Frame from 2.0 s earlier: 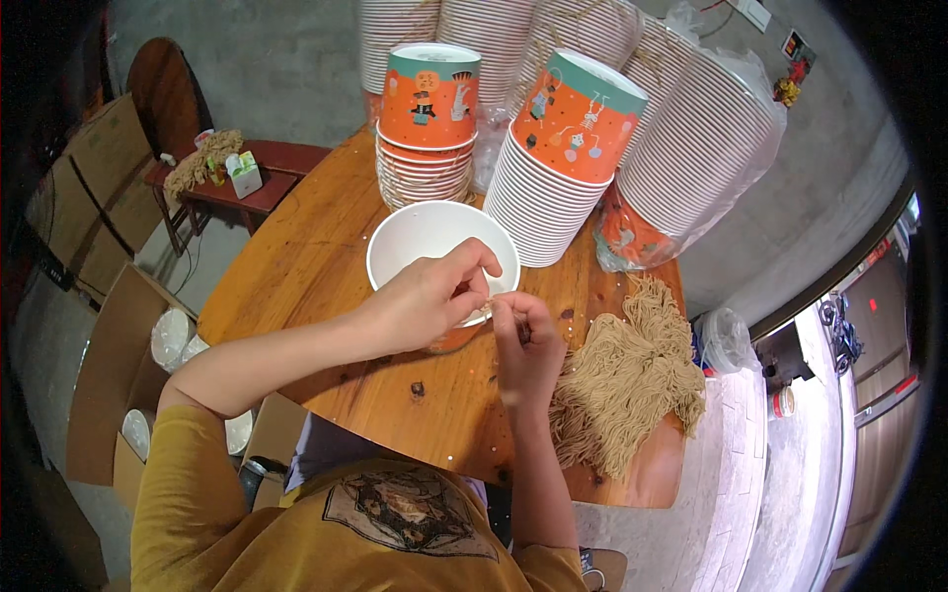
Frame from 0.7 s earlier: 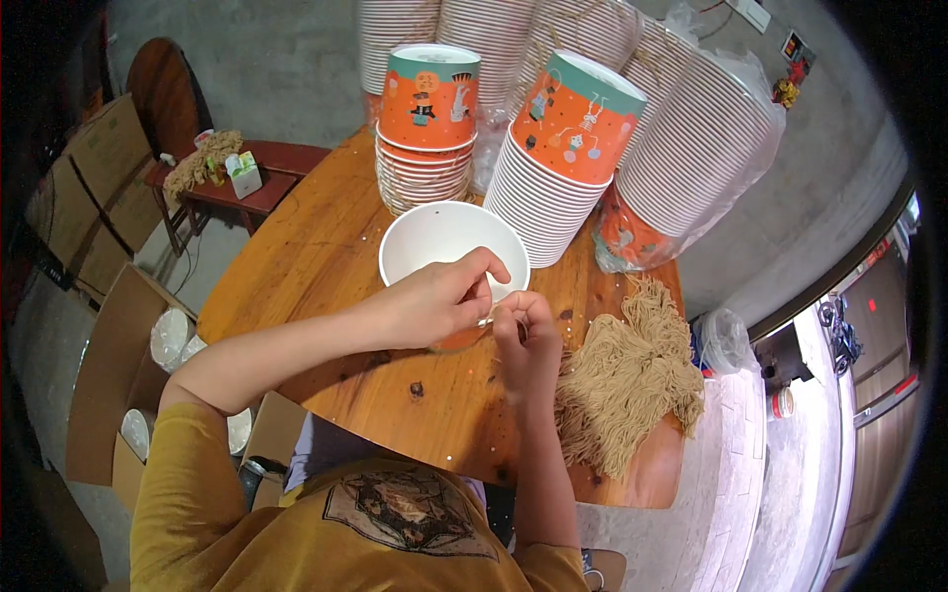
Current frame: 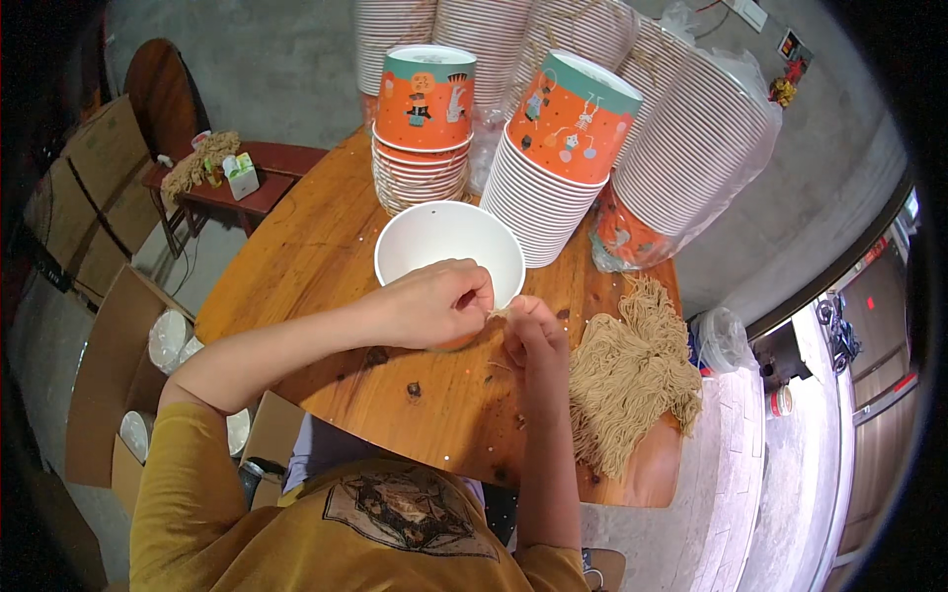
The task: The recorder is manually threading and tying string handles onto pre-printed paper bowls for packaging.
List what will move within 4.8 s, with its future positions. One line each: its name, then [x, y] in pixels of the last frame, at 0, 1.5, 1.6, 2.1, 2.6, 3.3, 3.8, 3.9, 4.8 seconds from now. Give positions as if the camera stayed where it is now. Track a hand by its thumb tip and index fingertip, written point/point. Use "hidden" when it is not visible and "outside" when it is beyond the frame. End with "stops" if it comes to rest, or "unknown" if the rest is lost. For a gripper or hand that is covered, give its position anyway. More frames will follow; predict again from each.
orange printed paper bowl: [449, 266] [450, 266] [450, 266] [454, 269] [463, 274] [463, 290] [458, 280] [459, 282] [450, 297]
tan twine string: [496, 314] [490, 316] [492, 316] [484, 309] [495, 324] [447, 289] [452, 282] [451, 283] [479, 273]
left hand: [477, 313]/[473, 309] [480, 309]/[468, 306] [478, 309]/[466, 305] [469, 302]/[459, 296] [431, 325]/[443, 312] [431, 295]/[424, 292] [409, 284]/[401, 280] [409, 281]/[400, 277] [423, 237]/[447, 215]
right hand: [515, 309]/[507, 312] [493, 322]/[504, 316] [496, 323]/[507, 320] [487, 325]/[500, 321] [521, 325]/[526, 316] [467, 281]/[477, 281] [491, 269]/[501, 279] [488, 273]/[499, 281] [519, 274]/[517, 273]

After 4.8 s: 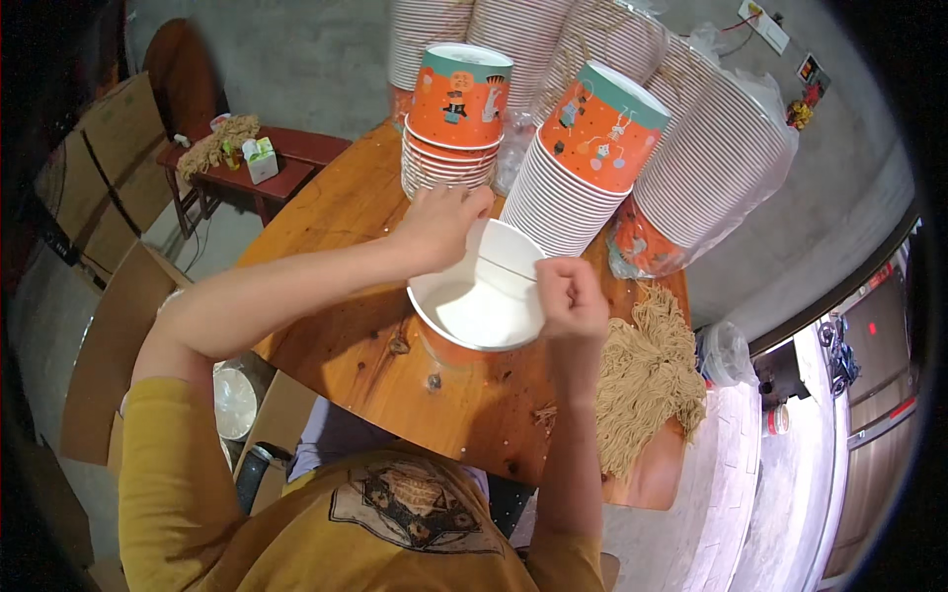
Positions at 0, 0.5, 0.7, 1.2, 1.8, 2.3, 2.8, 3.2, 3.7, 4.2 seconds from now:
tan twine string: [507, 269] [520, 261] [526, 264] [533, 289] [551, 304] [550, 305] [549, 304] [549, 304] [538, 304] [540, 303]
left hand: [451, 231]/[476, 212] [538, 373]/[541, 319] [511, 391]/[514, 374] [488, 396]/[480, 387] [493, 376]/[488, 360] [484, 350]/[490, 332] [499, 323]/[511, 310] [526, 311]/[522, 305] [532, 308]/[530, 307] [526, 323]/[528, 325]
right hand: [548, 272]/[546, 271] [591, 287]/[581, 268] [596, 294]/[589, 280] [561, 343]/[575, 319] [512, 386]/[521, 382] [523, 364]/[534, 367] [516, 351]/[526, 352] [536, 341]/[545, 327] [525, 332]/[543, 312] [544, 311]/[547, 297]

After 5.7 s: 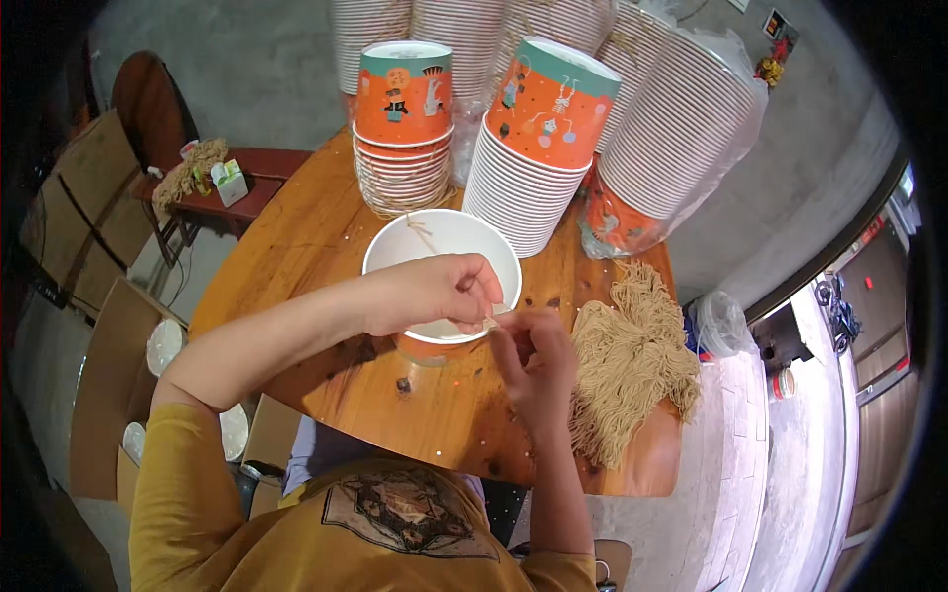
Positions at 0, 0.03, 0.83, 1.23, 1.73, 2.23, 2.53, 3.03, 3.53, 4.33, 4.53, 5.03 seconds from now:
left hand: [478, 320]/[495, 302] [478, 318]/[495, 300] [483, 317]/[507, 294] [493, 328]/[493, 322] [482, 316]/[481, 308] [479, 312]/[478, 307] [483, 311]/[479, 306] [492, 314]/[497, 281] [492, 314]/[495, 280] [490, 315]/[496, 281] [488, 318]/[499, 282] [487, 318]/[502, 287]

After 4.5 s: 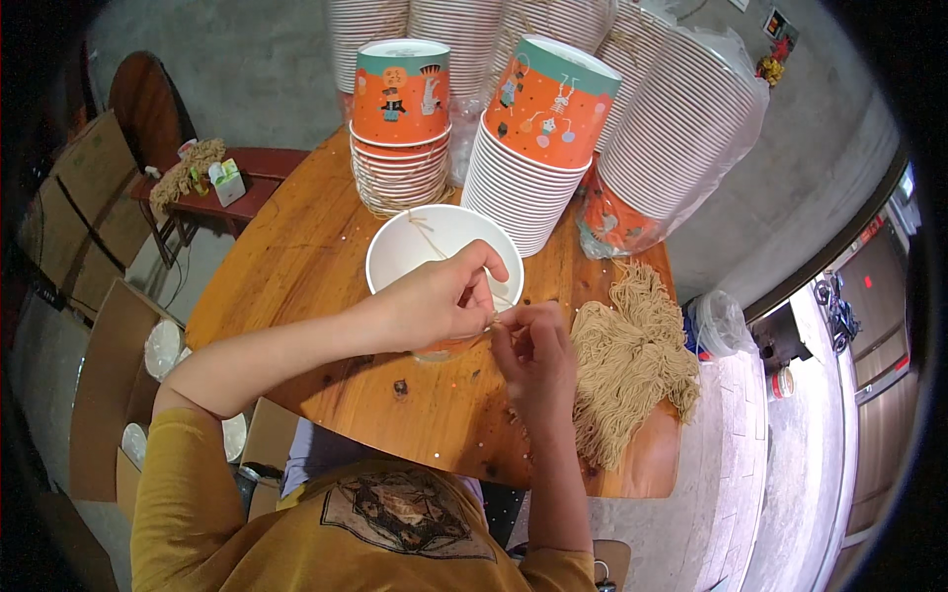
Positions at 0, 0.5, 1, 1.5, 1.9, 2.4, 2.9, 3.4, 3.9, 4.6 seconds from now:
orange printed paper bowl: [444, 277] [445, 277] [443, 277] [443, 278] [444, 279] [435, 275] [434, 295] [430, 286] [349, 240] [408, 74]
tan twine string: [498, 308] [499, 310] [497, 315] [497, 309] [497, 296] [488, 279] [425, 305] [440, 296] [396, 254] hidden
left hand: [485, 320]/[496, 283] [484, 320]/[500, 288] [481, 312]/[480, 308] [481, 317]/[475, 316] [475, 314]/[468, 310] [445, 336]/[445, 322] [377, 315]/[387, 312] [406, 335]/[397, 334] [325, 269]/[321, 252] [267, 272]/[269, 254]
right hand: [496, 331]/[513, 322] [498, 331]/[510, 320] [504, 330]/[518, 321] [493, 336]/[510, 326] [495, 344]/[508, 334] [516, 337]/[523, 316] [447, 292]/[454, 290] [469, 278]/[475, 281] [402, 297]/[411, 283] [437, 127]/[432, 132]

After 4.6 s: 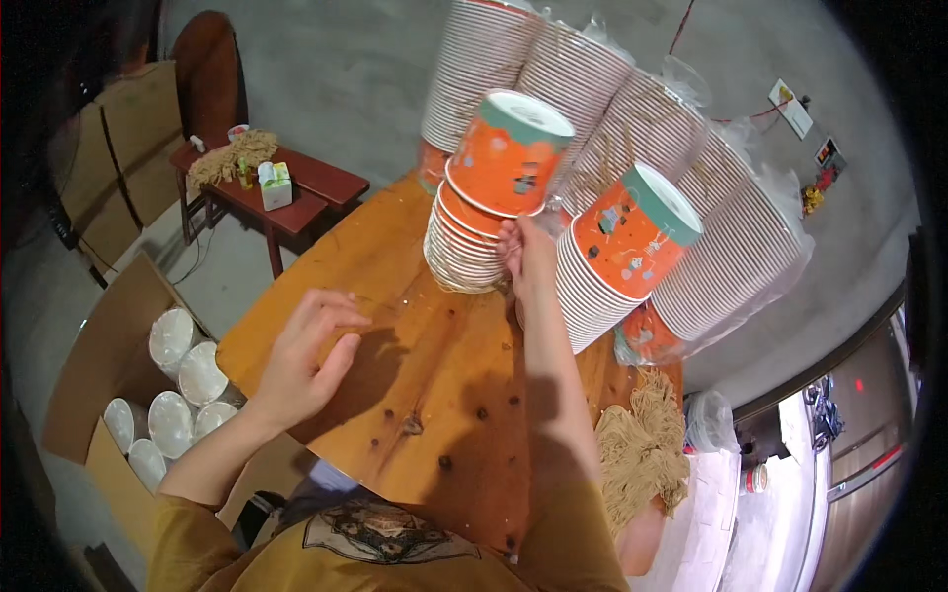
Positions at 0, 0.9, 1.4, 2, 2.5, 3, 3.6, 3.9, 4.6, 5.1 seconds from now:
short stack of orange paper bowls: [604, 283] [615, 272] [669, 234] [714, 226] [644, 257] [571, 401] [592, 383] stops
orange printed paper bowl: [635, 231] [640, 228] [702, 186] [756, 176] [735, 259] [607, 335] [661, 329] [656, 342] [467, 393] [482, 400]
left hand: [351, 342]/[359, 326] [598, 236]/[582, 218] [634, 180]/[617, 166] [688, 145]/[669, 130] [626, 209]/[616, 170] [520, 327]/[522, 330] [603, 330]/[587, 303] [563, 274]/[559, 181] [476, 433]/[523, 408] [482, 485]/[512, 455]
right hand: [519, 217]/[513, 220] [635, 276]/[657, 259] [685, 244]/[716, 232] [711, 241]/[776, 230] [644, 318]/[691, 301] [588, 414]/[647, 358] [641, 395]/[684, 355] [649, 409]/[665, 385] [558, 472]/[564, 468] [498, 466]/[509, 456]

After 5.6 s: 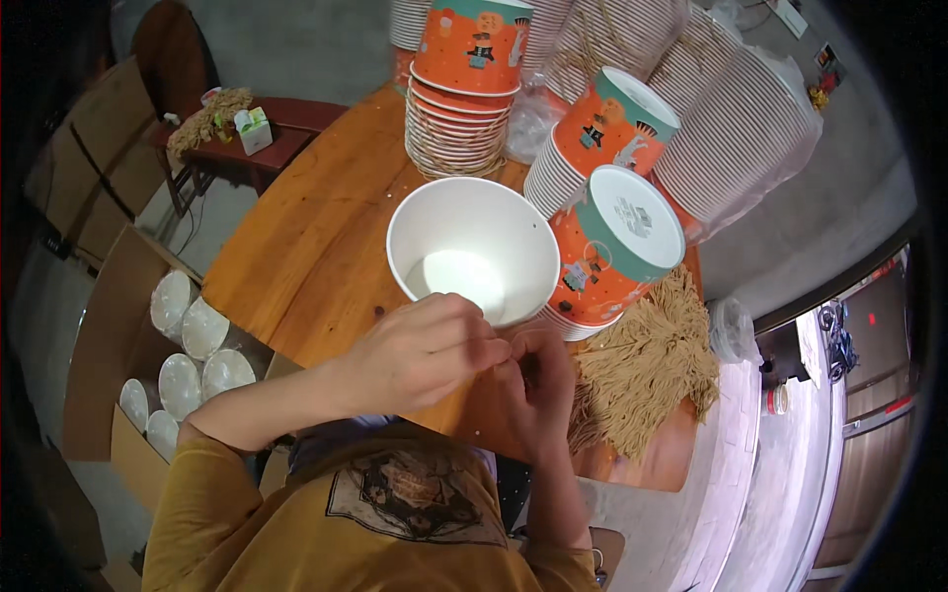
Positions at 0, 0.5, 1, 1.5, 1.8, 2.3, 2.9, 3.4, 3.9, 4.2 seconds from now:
orange printed paper bowl: [471, 259] [477, 263] [454, 237] [437, 233] [445, 230] [456, 231] [428, 215] [407, 223] [380, 231] [382, 228]
tan twine string: [511, 352] [511, 341] [476, 299] [469, 279] [476, 289] [484, 270] [466, 247] [466, 256] [470, 267] [456, 234]
left hand: [475, 362]/[501, 348] [413, 318]/[438, 300] [403, 256]/[433, 234] [449, 287]/[473, 270] [467, 296]/[465, 282] [444, 261]/[466, 246] [435, 250]/[461, 226] [456, 249]/[460, 257] [438, 235]/[428, 235] [440, 227]/[440, 224]
right hand: [491, 360]/[509, 353] [512, 356]/[520, 357] [483, 313]/[484, 312] [479, 284]/[480, 293] [478, 293]/[483, 300] [489, 271]/[490, 277] [468, 258]/[480, 250] [471, 264]/[482, 260] [487, 264]/[492, 259] [455, 247]/[460, 245]

